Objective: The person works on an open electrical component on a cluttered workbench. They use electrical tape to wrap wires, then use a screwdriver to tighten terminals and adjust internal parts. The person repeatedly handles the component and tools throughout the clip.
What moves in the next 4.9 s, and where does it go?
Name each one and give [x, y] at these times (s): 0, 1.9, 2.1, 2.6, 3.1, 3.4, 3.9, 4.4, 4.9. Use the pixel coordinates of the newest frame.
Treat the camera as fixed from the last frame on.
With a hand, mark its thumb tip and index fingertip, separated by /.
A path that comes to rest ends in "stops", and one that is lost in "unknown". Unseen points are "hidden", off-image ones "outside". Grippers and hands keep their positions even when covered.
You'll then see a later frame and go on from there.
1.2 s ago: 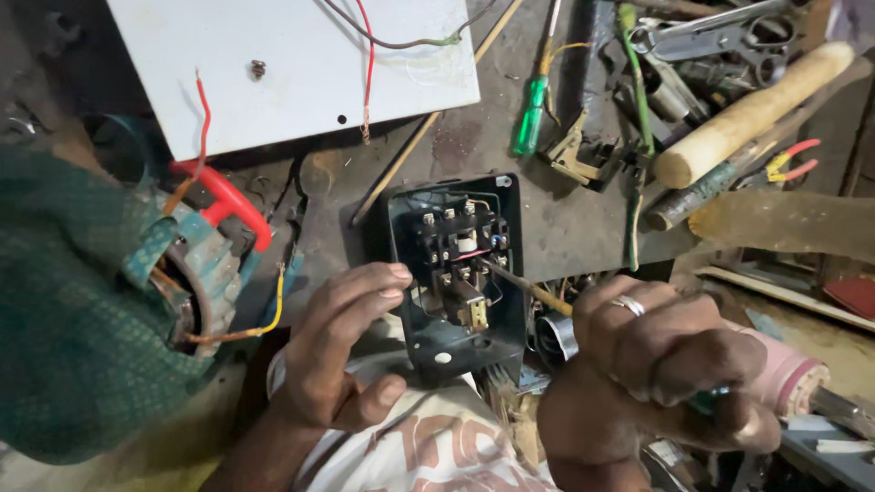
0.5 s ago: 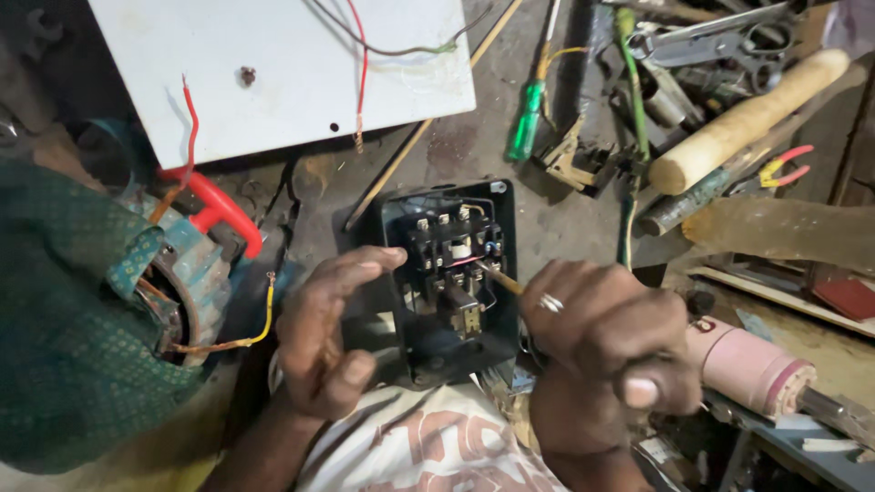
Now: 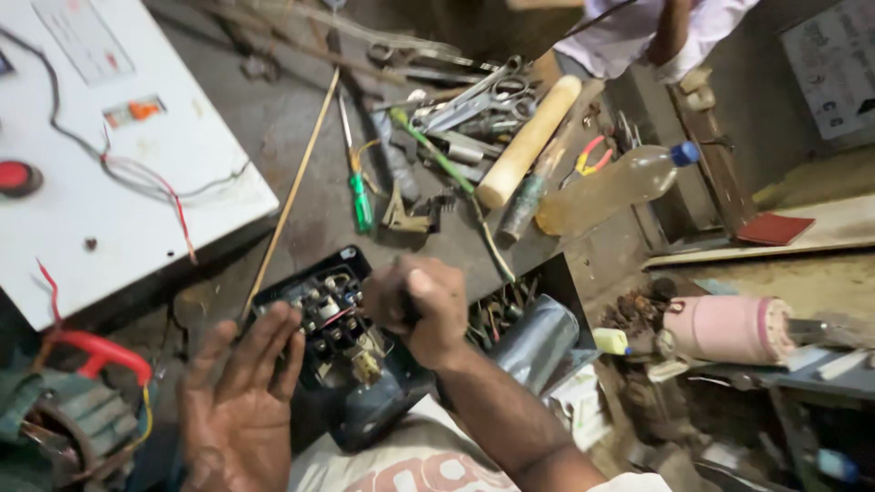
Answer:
open black motor starter box: [342, 348] [344, 343] [341, 340] [341, 338] [344, 340] [346, 339] [304, 324] [304, 324] [339, 347]
large green-handled screwdriver with yellow-sleeved shaft: [403, 298] [432, 331] [444, 338] [377, 311] [319, 300] [322, 305] [426, 321] [404, 329] [439, 328]
left hand: [205, 452]/[221, 329] [278, 350]/[250, 323] [280, 347]/[253, 325] [279, 344]/[252, 322] [283, 341]/[262, 320] [284, 347]/[262, 324] [476, 338]/[444, 254] [448, 355]/[440, 295] [274, 366]/[256, 336]
right hand: [423, 277]/[403, 312] [461, 268]/[486, 287] [490, 258]/[505, 285] [446, 317]/[464, 336] [370, 328]/[393, 357] [370, 345]/[409, 351] [434, 341]/[444, 350] [395, 343]/[404, 349] [565, 356]/[540, 363]

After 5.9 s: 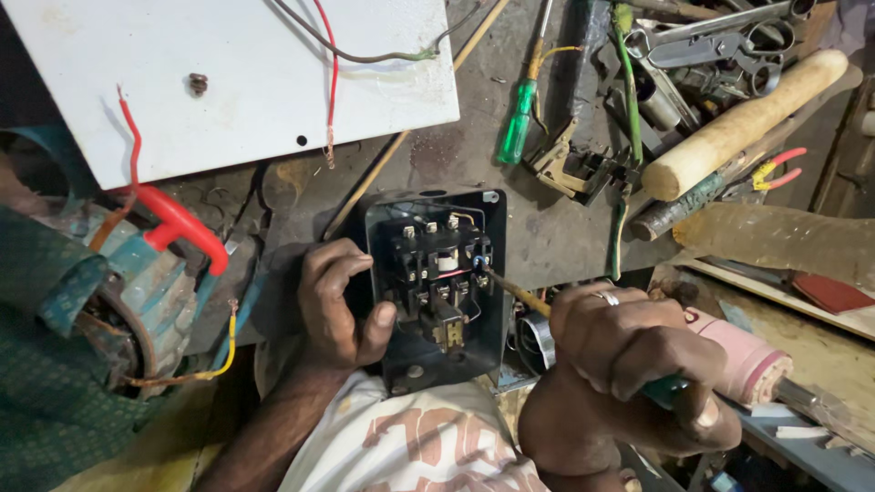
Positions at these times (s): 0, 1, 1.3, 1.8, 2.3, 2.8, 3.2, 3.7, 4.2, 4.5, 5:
open black motor starter box: [437, 290] [440, 295] [438, 299] [439, 306] [438, 306] [439, 306] [436, 302] outside [484, 352] [472, 323] [485, 352]
large green-handled screwdriver with yellow-sleeved shaft: [544, 309] [548, 306] [605, 392] [579, 393] [568, 414] [564, 412] [576, 445] [579, 455] [531, 408] [526, 399] [524, 409]
left hand: [390, 303]/[362, 257] [385, 281]/[365, 250] [385, 280]/[363, 246] [386, 277]/[366, 247] [380, 271]/[361, 242] [378, 267]/[356, 235] [373, 257]/[352, 229] outside [508, 368]/[561, 356] [490, 348]/[529, 344] [490, 368]/[517, 363]
right hand: [702, 409]/[629, 389] [699, 371]/[639, 369] outside/[724, 489] outside outside outside outside/[596, 491] outside/[582, 487] outside/[565, 487] outside outside

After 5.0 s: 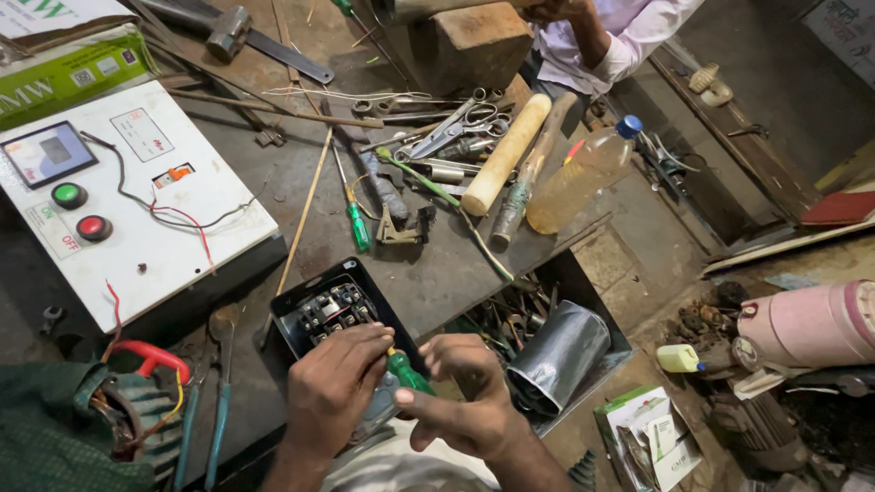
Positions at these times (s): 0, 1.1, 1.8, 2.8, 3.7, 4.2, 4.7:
open black motor starter box: [342, 328] [353, 349] [349, 347] [355, 355] [351, 349] stops
large green-handled screwdriver with yellow-sleeved shaft: [394, 355] [406, 356] [453, 332] [449, 322] [459, 306] [450, 300] [437, 296]
left hand: [386, 359]/[387, 336] [344, 308]/[341, 290] [350, 309]/[343, 301] [343, 303]/[347, 291] [348, 304]/[347, 297] stops
right hand: [405, 450]/[400, 399] [426, 431]/[436, 422] [374, 320]/[379, 307] [365, 316]/[353, 296] [372, 313]/[367, 293] [365, 312]/[362, 297] [403, 294]/[396, 295]

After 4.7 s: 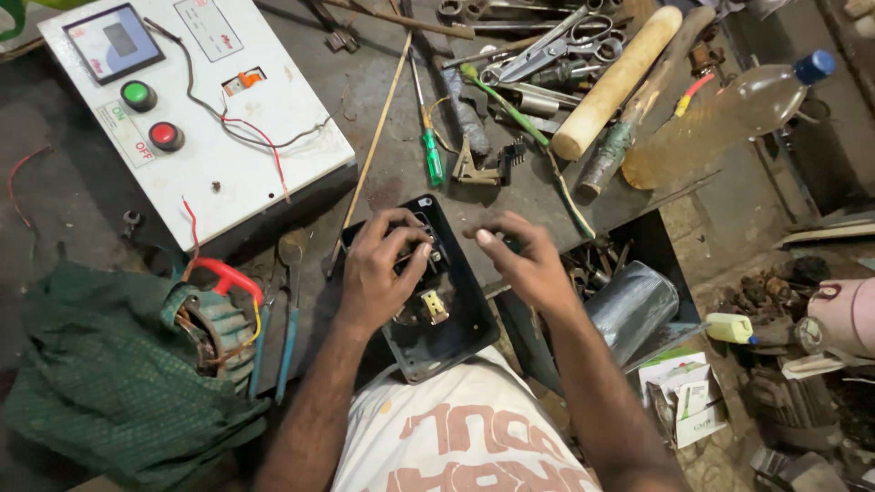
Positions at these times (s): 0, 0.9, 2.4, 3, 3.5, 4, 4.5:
large green-handled screwdriver with yellow-sleeved shaft: [517, 246] [542, 273] [556, 281] [622, 302] [535, 322] [512, 326] [512, 321]
left hand: [425, 249]/[421, 241] [434, 256]/[435, 244] [433, 254]/[437, 243] [419, 251]/[426, 236] [415, 260]/[428, 243] [442, 270]/[430, 246] [440, 271]/[430, 246]
right hand: [480, 239]/[470, 237] [509, 259]/[494, 260] [525, 289]/[526, 251] [666, 308]/[675, 307] [554, 355]/[556, 318] [532, 364]/[518, 332] [547, 366]/[516, 336]

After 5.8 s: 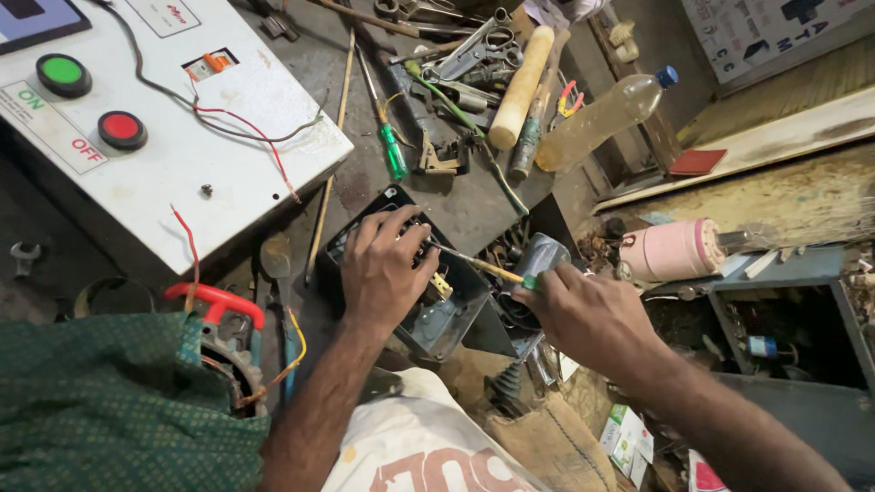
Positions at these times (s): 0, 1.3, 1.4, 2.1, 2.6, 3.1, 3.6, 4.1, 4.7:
large green-handled screwdriver with yellow-sleeved shaft: [517, 279] [521, 270] [520, 268] [524, 268] [522, 278] [520, 280] [518, 272] [515, 270] [525, 255]
left hand: [434, 252]/[425, 231] [435, 252]/[424, 233] [434, 253]/[425, 232] [433, 252]/[424, 230] [433, 257]/[423, 234] [431, 257]/[423, 232] [428, 260]/[422, 231] [399, 335]/[399, 232] [420, 325]/[391, 241]
right hand: [528, 303]/[555, 295] [541, 285]/[534, 260] [541, 273]/[540, 255] [542, 296]/[547, 268] [542, 308]/[530, 273] [541, 298]/[530, 269] [524, 287]/[544, 261] [528, 296]/[531, 255] [544, 275]/[564, 262]

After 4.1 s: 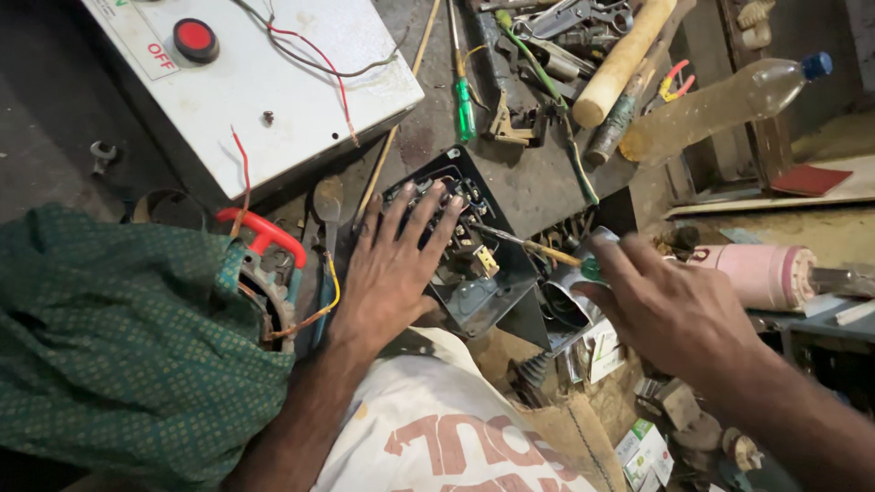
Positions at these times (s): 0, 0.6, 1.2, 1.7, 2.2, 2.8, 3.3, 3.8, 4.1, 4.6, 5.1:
large green-handled screwdriver with yellow-sleeved shaft: [574, 261] [587, 247] [589, 254] [586, 256] [587, 257] [584, 267] [582, 265] [581, 266] [580, 265] [579, 267] [580, 287]
left hand: [436, 303]/[455, 197] [459, 298]/[446, 204] [496, 244]/[466, 164] [495, 232]/[461, 156] [495, 233]/[460, 164] [492, 242]/[455, 159] [491, 244]/[457, 163] [492, 245]/[458, 164] [489, 243]/[458, 166] [488, 243]/[460, 169] [487, 254]/[462, 174]
right hand: [583, 292]/[596, 248] [605, 273]/[631, 263] [592, 276]/[623, 262] [588, 283]/[607, 249] [588, 289]/[611, 235] [619, 287]/[595, 266] [599, 298]/[613, 266] [586, 287]/[610, 255] [590, 282]/[600, 248] [585, 301]/[608, 265] [606, 317]/[605, 286]

